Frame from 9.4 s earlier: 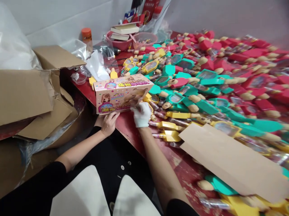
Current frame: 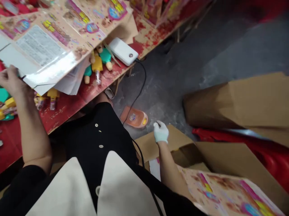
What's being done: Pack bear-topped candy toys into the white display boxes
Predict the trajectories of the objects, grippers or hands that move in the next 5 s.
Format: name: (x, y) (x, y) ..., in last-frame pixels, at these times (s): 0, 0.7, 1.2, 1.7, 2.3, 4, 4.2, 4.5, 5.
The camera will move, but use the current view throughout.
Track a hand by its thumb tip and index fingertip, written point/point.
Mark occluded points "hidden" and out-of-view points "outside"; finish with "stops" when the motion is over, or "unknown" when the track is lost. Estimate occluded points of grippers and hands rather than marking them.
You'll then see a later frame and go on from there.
stack of flat printed box blanks: (61, 39) (64, 61) stops
bear-print display box: hidden outside hidden hidden outside (29, 157) (45, 139) (33, 132) (21, 153)
left hand: (15, 70)/(14, 74) outside unknown
right hand: (156, 124)/(155, 122) (35, 114)/outside unknown

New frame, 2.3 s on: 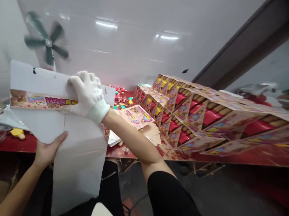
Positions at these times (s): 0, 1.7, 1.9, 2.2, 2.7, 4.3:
bear-print display box: (65, 120) (80, 151) (84, 149) (79, 138) (71, 144) (86, 145)
left hand: (67, 132)/(61, 129) (62, 152)/(66, 136) (68, 163)/(71, 145) (57, 137)/(59, 133) (49, 135)/(54, 133) (71, 139)/(71, 138)

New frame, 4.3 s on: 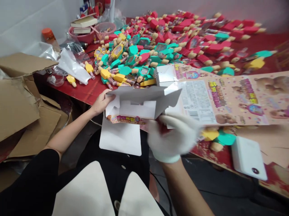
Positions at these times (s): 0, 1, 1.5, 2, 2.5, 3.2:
bear-print display box: (133, 109) (135, 117) (127, 121) (129, 117) (128, 117) (127, 119)
left hand: (116, 96)/(115, 95) (117, 99)/(118, 95) (115, 111)/(115, 115) (120, 122)/(125, 116) (121, 122)/(119, 111) (125, 124)/(119, 122)

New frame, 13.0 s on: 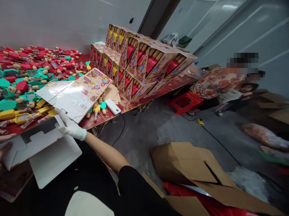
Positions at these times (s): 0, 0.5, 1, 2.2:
bear-print display box: hidden (38, 144) (38, 147) (45, 153)

